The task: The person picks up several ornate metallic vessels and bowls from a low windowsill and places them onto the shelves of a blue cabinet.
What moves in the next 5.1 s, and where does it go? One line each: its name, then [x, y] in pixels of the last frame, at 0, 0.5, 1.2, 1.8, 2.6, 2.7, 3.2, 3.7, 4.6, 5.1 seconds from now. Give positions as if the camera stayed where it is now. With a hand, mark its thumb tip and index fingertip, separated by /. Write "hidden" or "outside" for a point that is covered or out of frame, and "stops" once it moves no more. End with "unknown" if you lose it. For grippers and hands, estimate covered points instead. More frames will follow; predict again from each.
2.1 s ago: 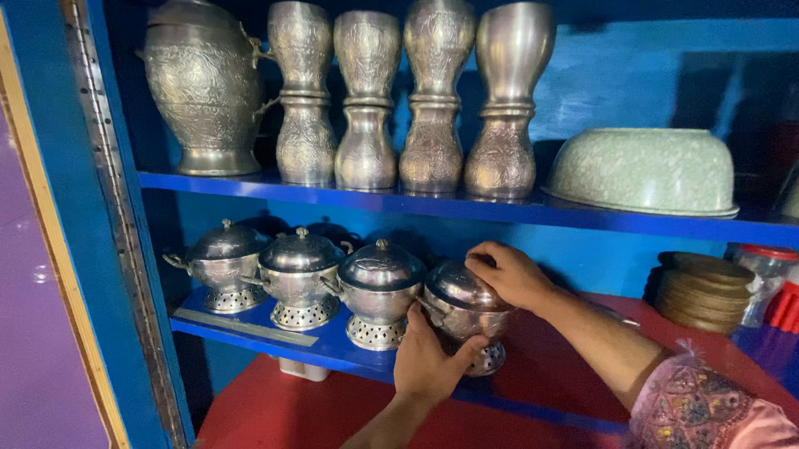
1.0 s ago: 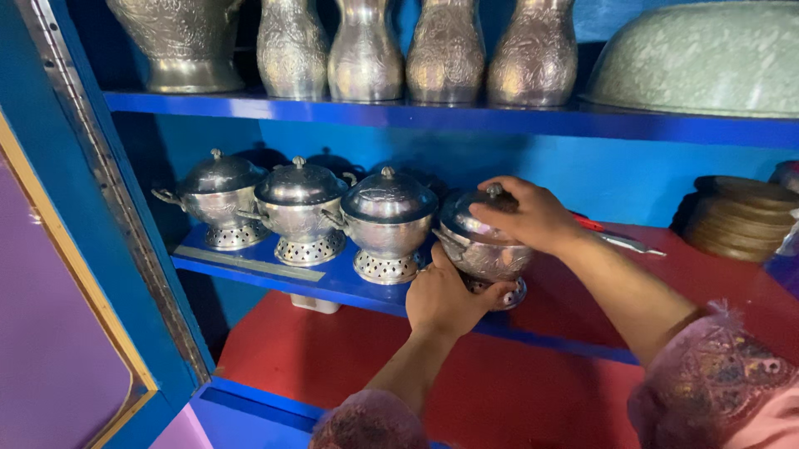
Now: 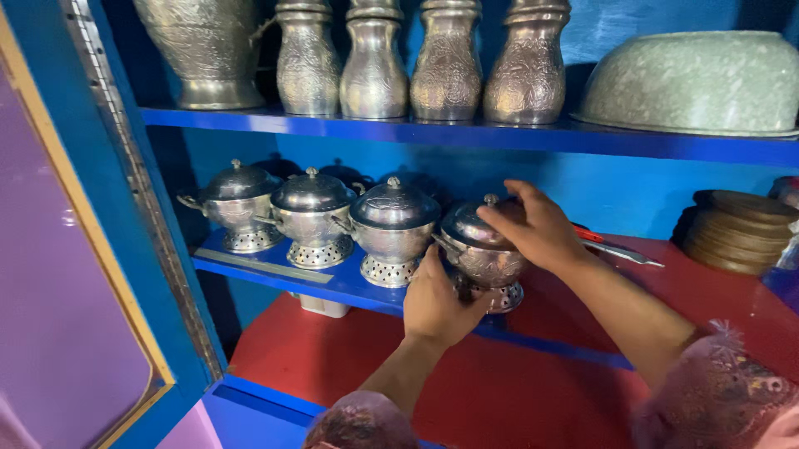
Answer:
left hand: [497, 302]/[428, 248] [358, 279]/[335, 227] outside unknown
right hand: [483, 211]/[509, 181] [443, 223]/[465, 178] [165, 382]/[170, 288] outside unknown

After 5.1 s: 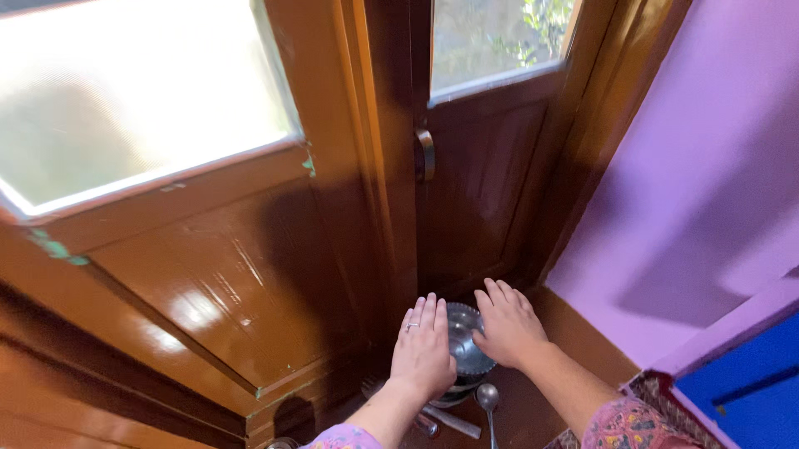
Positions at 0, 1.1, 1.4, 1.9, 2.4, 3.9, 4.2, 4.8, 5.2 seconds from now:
small scalloped-rim metal bowl: [464, 340] [447, 324] [445, 325] [444, 327] [450, 326] [533, 365] [531, 366] [530, 383] [530, 383]
swirl-ribbed silver pedestal bowl: [459, 390] [459, 390] [459, 390] [459, 390] [459, 390] [430, 333] [431, 332] [434, 340] [439, 341]
left hand: [443, 353]/[437, 300] [427, 346]/[406, 312] [421, 342]/[403, 319] [414, 340]/[404, 327] [408, 347]/[410, 324] [433, 387]/[429, 381] [433, 383]/[430, 378] [413, 391]/[419, 379] [412, 385]/[412, 385]
right hand: [476, 334]/[481, 289] [436, 364]/[443, 359] [442, 356]/[441, 347] [433, 369]/[437, 355] [434, 364]/[440, 356] [522, 406]/[513, 386] [522, 404]/[516, 393] [459, 384]/[448, 354] [469, 381]/[467, 379]

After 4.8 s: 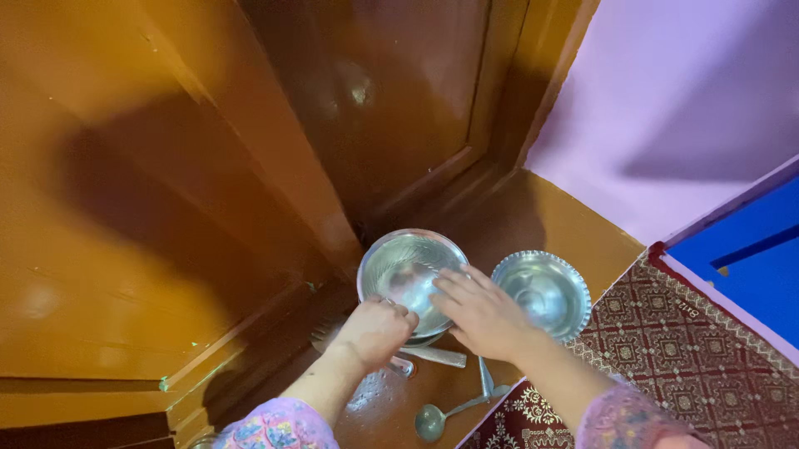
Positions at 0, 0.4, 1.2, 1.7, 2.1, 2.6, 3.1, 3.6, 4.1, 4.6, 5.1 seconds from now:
swirl-ribbed silver pedestal bowl: [413, 282] [420, 282] [588, 244] hidden hidden hidden hidden hidden hidden hidden hidden
left hand: [393, 346]/[400, 328] [391, 339]/[391, 338] [449, 325]/[467, 318] unknown
right hand: [453, 328]/[435, 291] [467, 322]/[464, 320] [669, 284]/[667, 292] unknown

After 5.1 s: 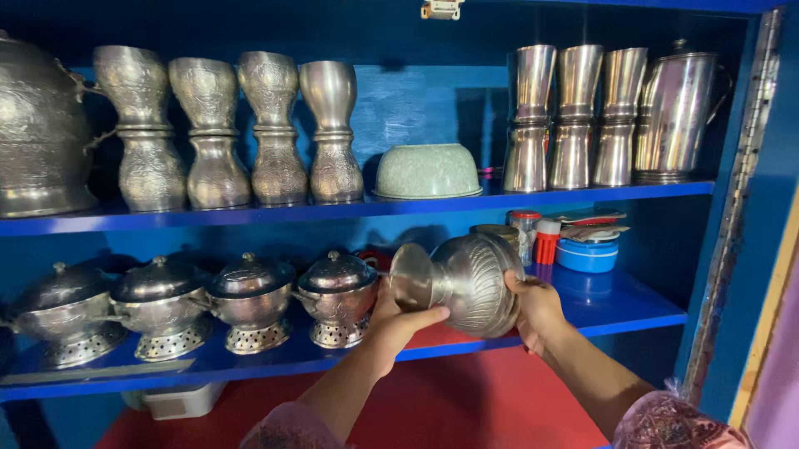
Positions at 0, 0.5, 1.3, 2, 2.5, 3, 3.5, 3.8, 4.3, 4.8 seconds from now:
swirl-ribbed silver pedestal bowl: [468, 284] [458, 290] [449, 303] [437, 301] [426, 301] [424, 299] [423, 298] [423, 296] [412, 300] [412, 300]
left hand: [444, 313]/[409, 275] [460, 282]/[393, 237] [452, 278]/[427, 251] [399, 337]/[398, 303] [399, 341]/[394, 304] [401, 340]/[393, 302] [402, 340]/[392, 301] [400, 340]/[392, 302] [390, 334]/[394, 302] [338, 338]/[341, 290]
right hand: [510, 269]/[500, 275] [499, 277]/[484, 280] [477, 279]/[486, 304] [447, 322]/[467, 278] [436, 331]/[458, 282] [435, 330]/[457, 282] [436, 329]/[456, 282] [434, 329]/[456, 283] [439, 323]/[459, 281] [420, 317]/[430, 273]

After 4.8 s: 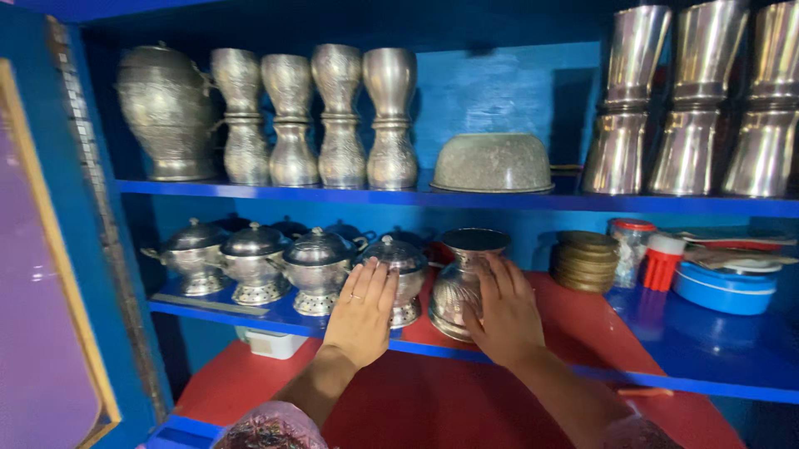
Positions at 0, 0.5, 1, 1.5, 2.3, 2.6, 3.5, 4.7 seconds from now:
left hand: [386, 310]/[391, 267] [285, 338]/[284, 280] outside unknown
right hand: [466, 304]/[481, 263] [369, 320]/[378, 267] [129, 425]/[138, 348] outside unknown

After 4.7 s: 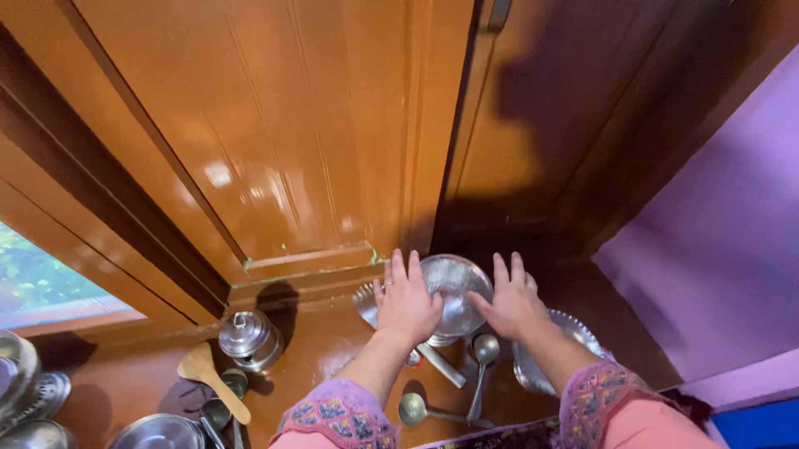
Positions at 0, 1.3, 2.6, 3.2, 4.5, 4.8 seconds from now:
engraved silver pedestal bowl: [451, 296] [449, 274] hidden hidden hidden hidden
left hand: [437, 296]/[411, 249] [420, 309]/[407, 304] unknown
right hand: [470, 295]/[500, 252] [500, 293]/[502, 277] unknown

